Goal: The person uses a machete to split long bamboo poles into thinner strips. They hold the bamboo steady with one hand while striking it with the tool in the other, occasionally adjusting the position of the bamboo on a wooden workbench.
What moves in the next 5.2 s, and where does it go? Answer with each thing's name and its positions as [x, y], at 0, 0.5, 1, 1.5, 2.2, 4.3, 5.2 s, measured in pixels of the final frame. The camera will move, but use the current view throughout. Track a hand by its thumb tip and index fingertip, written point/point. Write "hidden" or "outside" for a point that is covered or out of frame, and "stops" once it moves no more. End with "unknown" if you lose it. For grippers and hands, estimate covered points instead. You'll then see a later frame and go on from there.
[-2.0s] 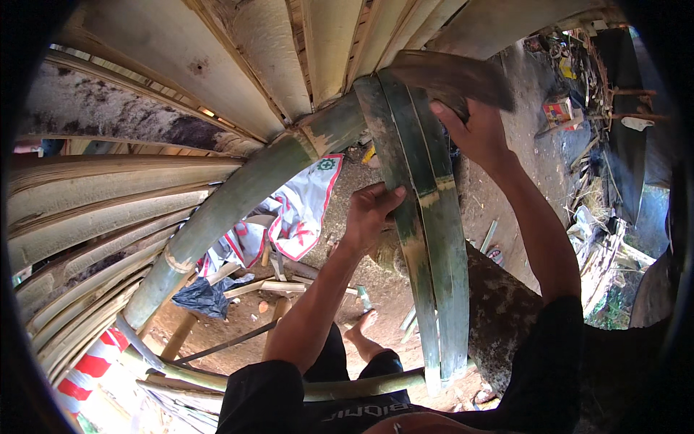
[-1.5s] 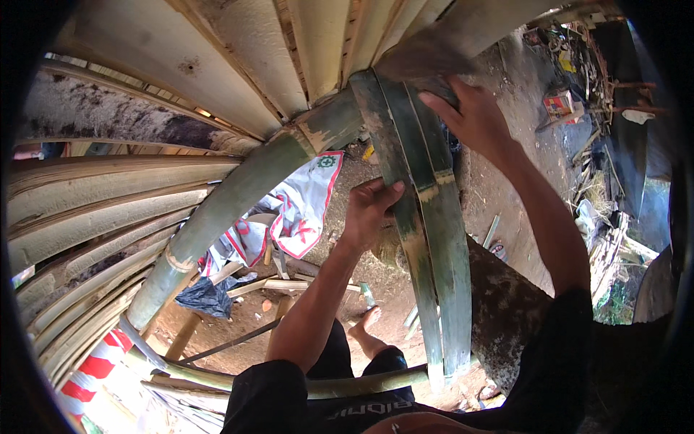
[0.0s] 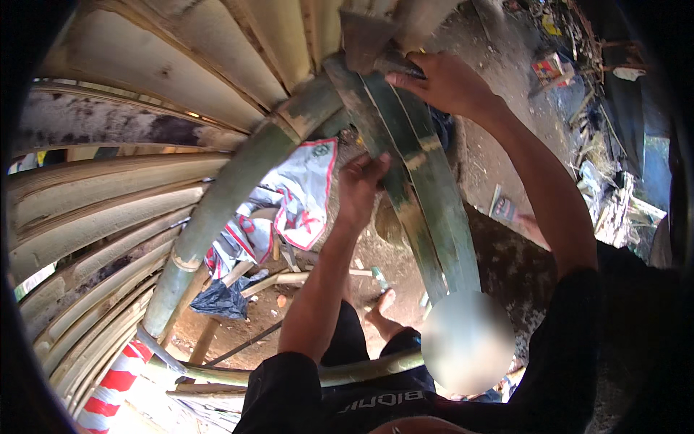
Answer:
hatchet with dark steel head: [380, 52] [503, 314] [484, 382] [476, 386] [477, 331] [398, 407] [317, 406]
left hand: [377, 154]/[384, 155] [416, 183]/[413, 179] [449, 253]/[444, 241] [450, 277]/[438, 262] [450, 275]/[435, 258] [350, 416]/[352, 410] [319, 428]/[318, 416]
right hand: [388, 73]/[411, 61] [515, 289]/[494, 299] [477, 391]/[474, 390] [471, 395]/[470, 392] [472, 346]/[482, 334] [405, 416]/[407, 398] [329, 409]/[320, 395]

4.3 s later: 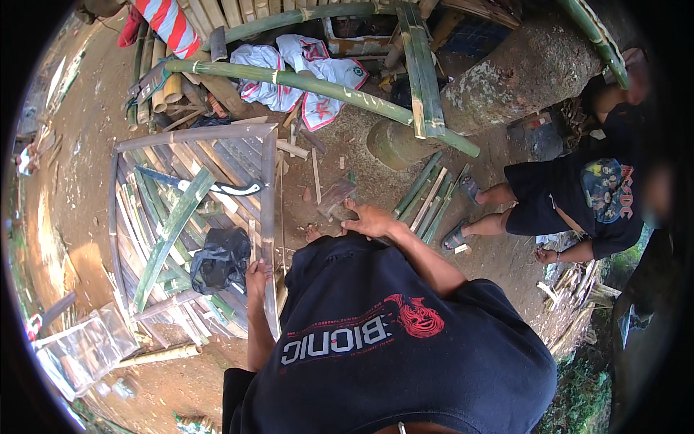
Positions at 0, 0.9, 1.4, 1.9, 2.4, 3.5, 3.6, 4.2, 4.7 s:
hatchet with dark steel head: [340, 206] [263, 162] [253, 151] [239, 159] stops
long green bamboo slat: [177, 233] [177, 233] [177, 233] [190, 239] [224, 209] [394, 83] [389, 77] stops
left hand: [261, 259]/[266, 260] [231, 212]/[237, 209] [190, 217]/[193, 216] [190, 231]/[193, 232] [200, 214]/[201, 209] [395, 78]/[394, 74] [390, 73]/[390, 70] [386, 73]/[384, 71] [389, 76]/[384, 72]
right hand: [343, 223]/[352, 207] [267, 176]/[270, 160] [262, 157]/[257, 143] [211, 190]/[221, 193] [293, 178]/[300, 182] [401, 150]/[397, 151] [397, 142]/[394, 142] [396, 148]/[392, 145] [399, 148]/[396, 146]

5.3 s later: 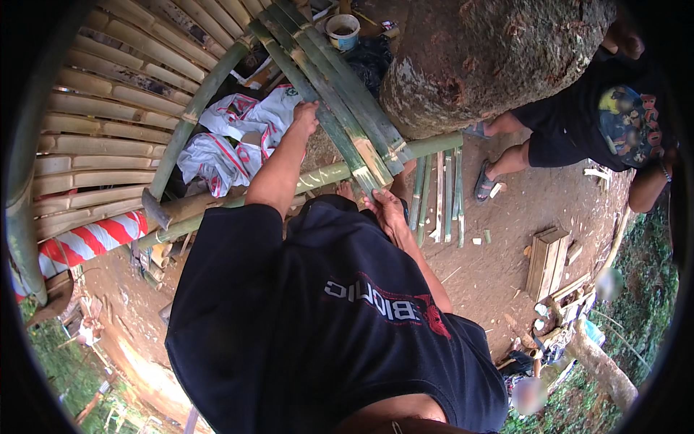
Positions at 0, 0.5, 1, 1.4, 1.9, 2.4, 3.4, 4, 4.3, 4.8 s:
left hand: [318, 101]/[309, 99] [318, 101]/[315, 100] [307, 101]/[307, 101] [309, 94]/[307, 91] [298, 88]/[299, 86] [302, 167]/[300, 154] [373, 245]/[365, 237] [369, 239]/[360, 235] [365, 250]/[356, 247] [362, 262]/[354, 259]
right hand: [376, 191]/[371, 190] [375, 190]/[370, 190] [364, 190]/[362, 189] [363, 183]/[359, 182] [357, 177]/[355, 177] [363, 182]/[360, 183] [448, 228]/[452, 229] [408, 196]/[406, 197] [363, 177]/[360, 181] [366, 180]/[360, 181]

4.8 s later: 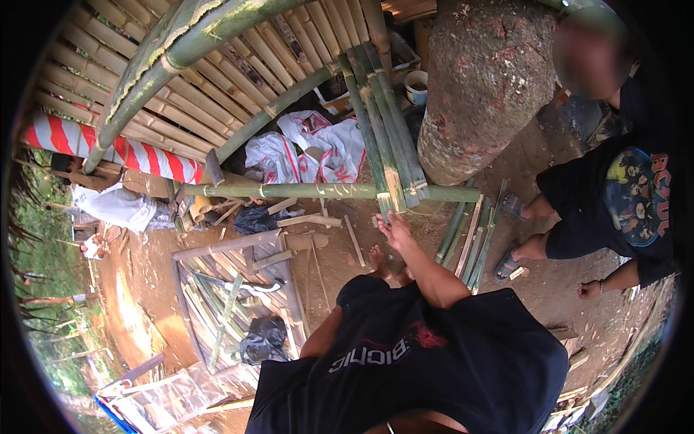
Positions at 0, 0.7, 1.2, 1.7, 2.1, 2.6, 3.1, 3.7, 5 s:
long green bamboo slat: [367, 136] [368, 137] [361, 135] [418, 233] [291, 183] [354, 160] [359, 143] [361, 140] [371, 140]
left hand: [361, 281]/[356, 276] [357, 290]/[353, 286] [305, 296]/[302, 288] [350, 275]/[343, 257] [298, 143]/[299, 143] [321, 111]/[326, 108] [359, 139]/[360, 140] [365, 144]/[361, 140] [377, 144]/[374, 139]
right hand: [389, 210]/[384, 210] [388, 209]/[384, 212] [376, 197]/[378, 194] [561, 236]/[524, 207] [381, 260]/[379, 252] [409, 243]/[404, 243] [379, 218]/[379, 213] [382, 216]/[381, 213] [396, 219]/[394, 218]

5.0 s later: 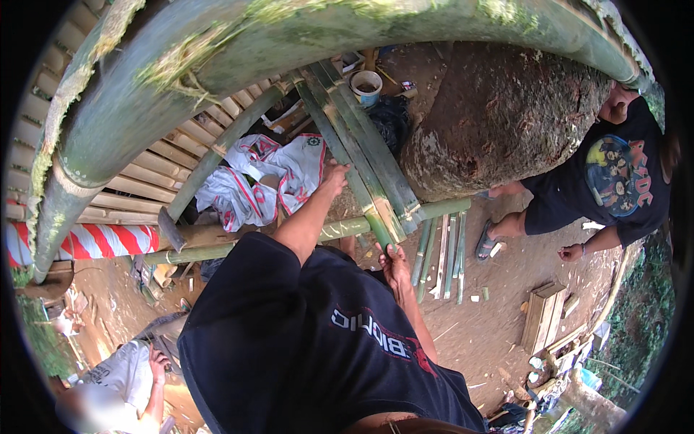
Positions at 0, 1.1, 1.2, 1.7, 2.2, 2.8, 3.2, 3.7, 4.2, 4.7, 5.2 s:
left hand: [349, 166]/[345, 161] [350, 166]/[346, 161] [347, 166]/[342, 160] [345, 165]/[339, 161] [328, 167]/[319, 160] [347, 321]/[350, 318] [368, 316]/[370, 310] [383, 319]/[385, 313] [382, 334]/[382, 329] [381, 361]/[380, 357] [401, 401]/[400, 400]
right hand: [391, 244]/[387, 243] [388, 245]/[386, 244] [387, 245]/[384, 244] [387, 244]/[383, 242] [382, 245]/[380, 243] [453, 287]/[452, 290] [452, 256]/[449, 256] [453, 293]/[452, 291] [445, 312]/[446, 312] [396, 309]/[399, 309] [277, 312]/[269, 303]

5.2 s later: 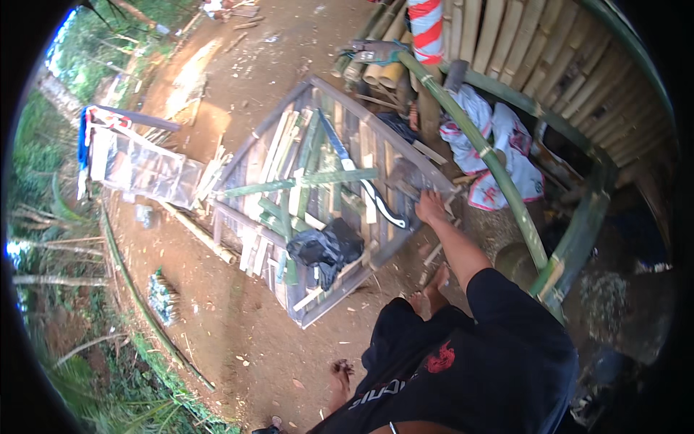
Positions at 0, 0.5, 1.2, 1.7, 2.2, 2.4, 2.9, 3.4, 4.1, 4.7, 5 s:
hatchet with dark steel head: [410, 187] [399, 197] [513, 343] [531, 328] [549, 312] [557, 300] [559, 278] [551, 310] [534, 300] stops
left hand: [343, 362]/[344, 360] [351, 304]/[352, 301] [541, 243]/[540, 241] [549, 261]/[549, 260] [546, 263]/[546, 261] [547, 264]/[547, 261] [544, 264]/[546, 263] [549, 253]/[548, 243] stops
right hand: [420, 204]/[424, 194] [400, 227]/[410, 210] [497, 338]/[497, 341] [519, 324]/[513, 327] [537, 311]/[531, 317] [547, 303]/[542, 307] [551, 289]/[550, 293] [539, 313]/[535, 319] [522, 291]/[515, 299] stops

